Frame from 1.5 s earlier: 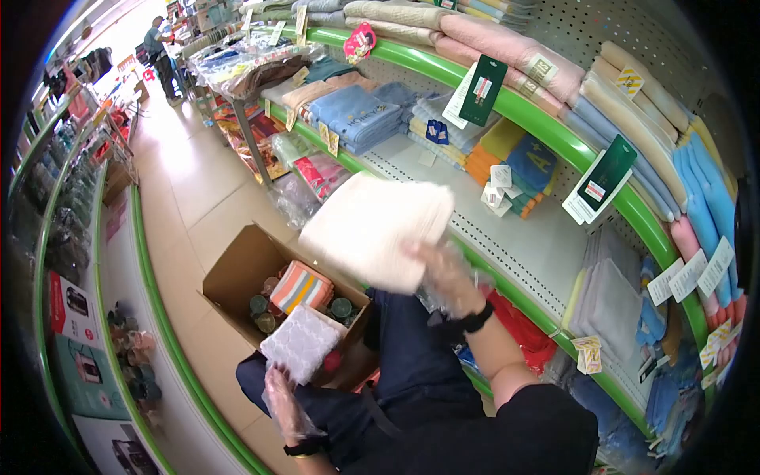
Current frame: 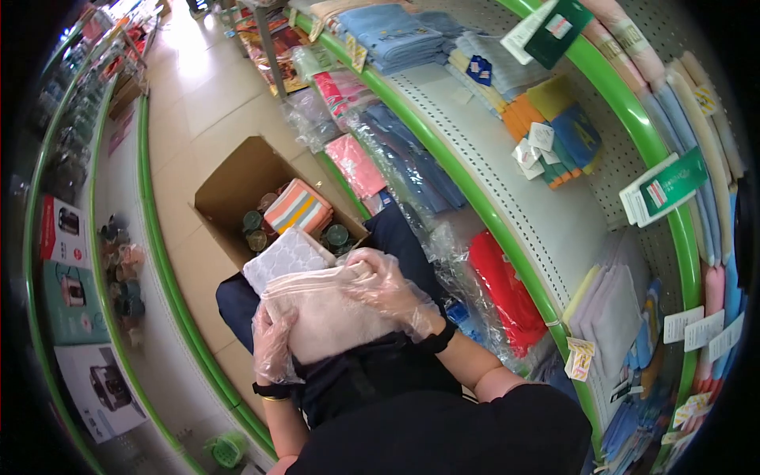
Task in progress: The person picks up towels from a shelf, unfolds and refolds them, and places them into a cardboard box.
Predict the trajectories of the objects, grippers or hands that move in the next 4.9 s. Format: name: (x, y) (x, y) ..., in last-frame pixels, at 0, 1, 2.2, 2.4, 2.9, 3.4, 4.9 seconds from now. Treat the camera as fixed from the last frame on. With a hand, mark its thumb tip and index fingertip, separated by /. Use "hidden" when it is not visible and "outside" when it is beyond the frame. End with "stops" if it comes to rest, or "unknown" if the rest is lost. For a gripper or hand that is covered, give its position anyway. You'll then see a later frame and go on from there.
cream folded towel: (327, 312) (327, 319) (328, 326) (319, 318) (310, 315) (317, 321) (316, 295)
left hand: (293, 311)/(290, 291) (299, 321)/(289, 313) (300, 317)/(299, 310) (298, 319)/(296, 308) (303, 317)/(300, 309) (305, 315)/(301, 304) (308, 325)/(295, 286)
right hand: (341, 291)/(348, 269) (319, 308)/(313, 295) (322, 302)/(314, 303) (320, 302)/(319, 298) (325, 310)/(320, 297) (324, 308)/(314, 298) (345, 250)/(347, 230)

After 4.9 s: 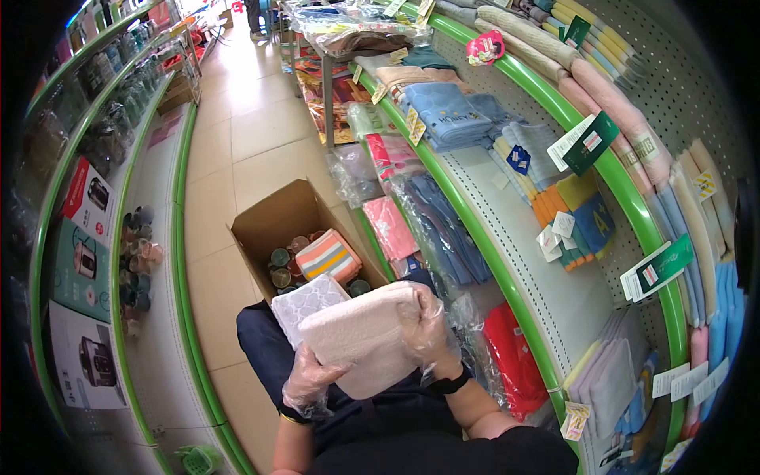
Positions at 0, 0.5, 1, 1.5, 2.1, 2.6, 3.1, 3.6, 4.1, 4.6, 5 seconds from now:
cream folded towel: (363, 337) (355, 337) (391, 313) (485, 177) (475, 168) (475, 166) (473, 176) stops
pale grey patterned towel: (305, 302) (305, 302) (305, 302) (305, 302) (305, 302) (305, 302) (305, 302) (305, 302) (290, 321) (286, 325) (304, 335)
left hand: (349, 363)/(341, 327) (336, 341)/(335, 324) (355, 335)/(348, 313) (348, 347)/(336, 315) (348, 347)/(342, 326) (356, 352)/(351, 334) (332, 348)/(326, 334) (302, 340)/(288, 328) (296, 351)/(290, 338) (298, 352)/(289, 341) (278, 338)/(311, 333)
right hand: (395, 304)/(398, 288) (381, 352)/(376, 312) (428, 304)/(419, 286) (512, 174)/(506, 167) (504, 168)/(507, 165) (463, 187)/(468, 174) (467, 198)/(470, 187) (345, 283)/(350, 273) (339, 309)/(341, 309) (328, 304)/(326, 301) (346, 329)/(339, 315)

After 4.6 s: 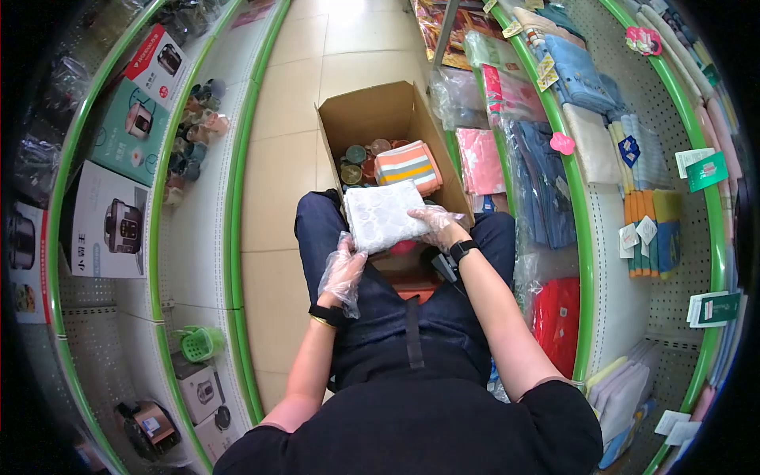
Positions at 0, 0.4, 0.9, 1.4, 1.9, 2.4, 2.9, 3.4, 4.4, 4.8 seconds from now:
pale grey patterned towel: (386, 215) (424, 230) (423, 203) (405, 191) (408, 191) (402, 191) (413, 215) (456, 239) (591, 153) (598, 141)
left hand: (362, 253)/(354, 238) (356, 230)/(389, 235) (386, 235)/(388, 208) (353, 226)/(368, 208) (353, 226)/(370, 207) (348, 226)/(365, 208) (379, 265)/(379, 220) (412, 262)/(415, 234) (393, 224)/(398, 222) (393, 226)/(399, 226)
right hand: (410, 211)/(407, 209) (439, 240)/(431, 225) (505, 242)/(452, 225) (452, 274)/(462, 273) (456, 276)/(473, 281) (463, 270)/(479, 274) (523, 222)/(500, 205) (486, 259)/(499, 221) (612, 182)/(606, 166) (615, 156)/(611, 153)

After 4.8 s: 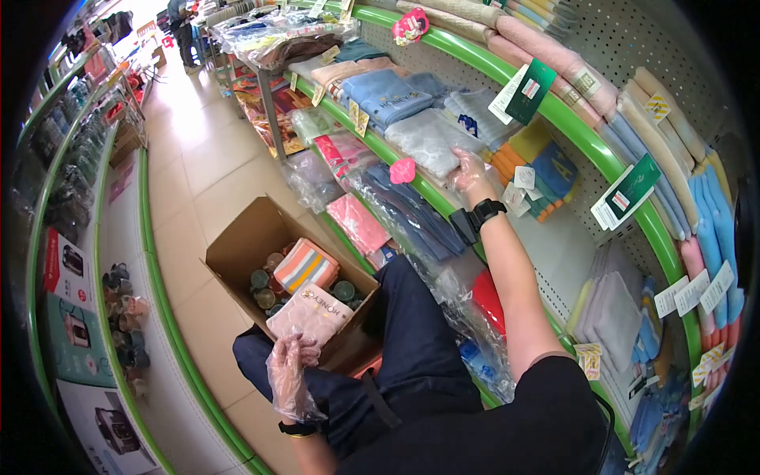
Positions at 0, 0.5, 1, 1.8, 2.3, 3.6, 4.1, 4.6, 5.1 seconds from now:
beige honey bee towel: (310, 317) (310, 317) (310, 317) (310, 317) (310, 317) (303, 322) (301, 319) (325, 309) (330, 328)
left hand: (294, 340)/(301, 336) (301, 342)/(308, 337) (308, 341)/(313, 335) (311, 342)/(314, 335) (312, 346)/(314, 335) (294, 339)/(297, 340) (290, 329)/(278, 315) (267, 348)/(287, 318) (307, 355)/(286, 322)
right hand: (452, 145)/(449, 143) (455, 148)/(453, 147) (445, 147)/(444, 148) (391, 144)/(406, 132) (389, 138)/(404, 130) (322, 319)/(328, 308) (327, 298)/(329, 298) (366, 294)/(348, 288) (368, 326)/(349, 294)

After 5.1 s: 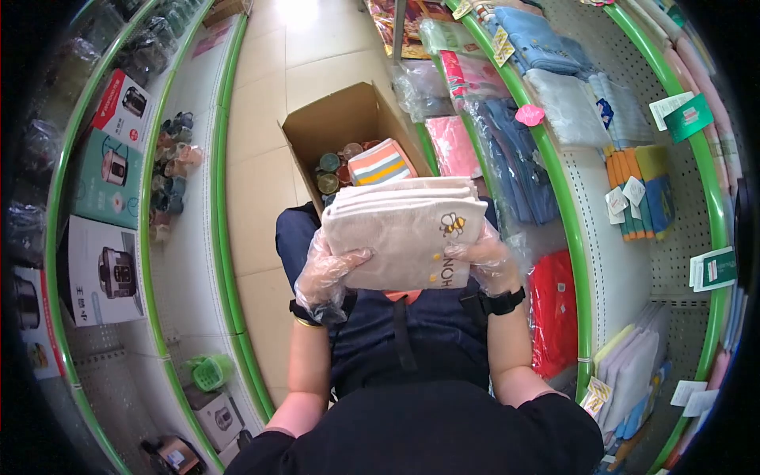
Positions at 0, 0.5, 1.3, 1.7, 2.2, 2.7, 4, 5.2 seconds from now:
beige honey bee towel: (404, 236) (413, 256) (588, 194) (592, 194) (607, 190) (599, 188) (597, 195) (597, 195)
left hand: (369, 256)/(358, 210) (380, 242)/(376, 214) (375, 220)/(389, 228) (386, 221)/(398, 229) (401, 235)/(410, 238) (401, 235)/(410, 237) (350, 233)/(341, 222) (362, 233)/(355, 223)
right hand: (449, 252)/(441, 209) (444, 273)/(438, 240) (608, 218)/(605, 218) (611, 220)/(612, 230) (610, 210)/(637, 214) (584, 198)/(607, 193) (527, 196)/(537, 173) (379, 231)/(391, 208)

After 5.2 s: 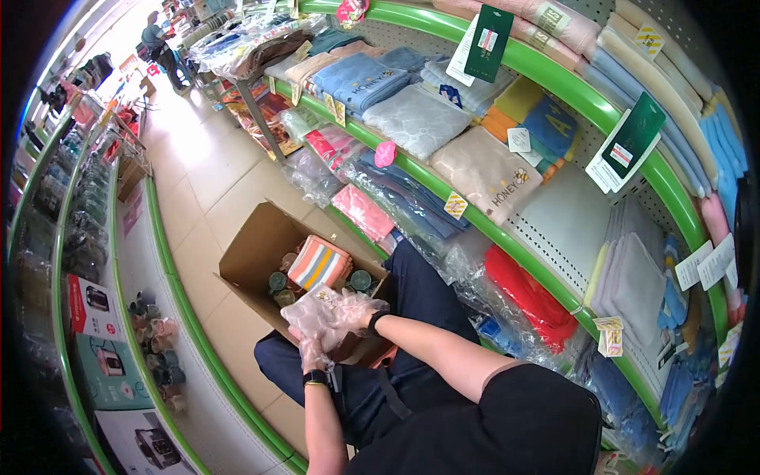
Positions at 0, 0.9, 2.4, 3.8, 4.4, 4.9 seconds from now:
beige honey bee towel: (318, 316) (348, 321) (355, 315) (366, 351) (440, 212) (485, 161)
left hand: (322, 330)/(315, 324) (328, 351)/(319, 321) (319, 330)/(311, 314) (329, 356)/(330, 337) (311, 330)/(328, 319) (316, 335)/(332, 322)
right hand: (330, 323)/(331, 298) (387, 312)/(372, 291) (388, 312)/(378, 266) (397, 343)/(379, 324) (478, 241)/(475, 214) (507, 188)/(504, 180)

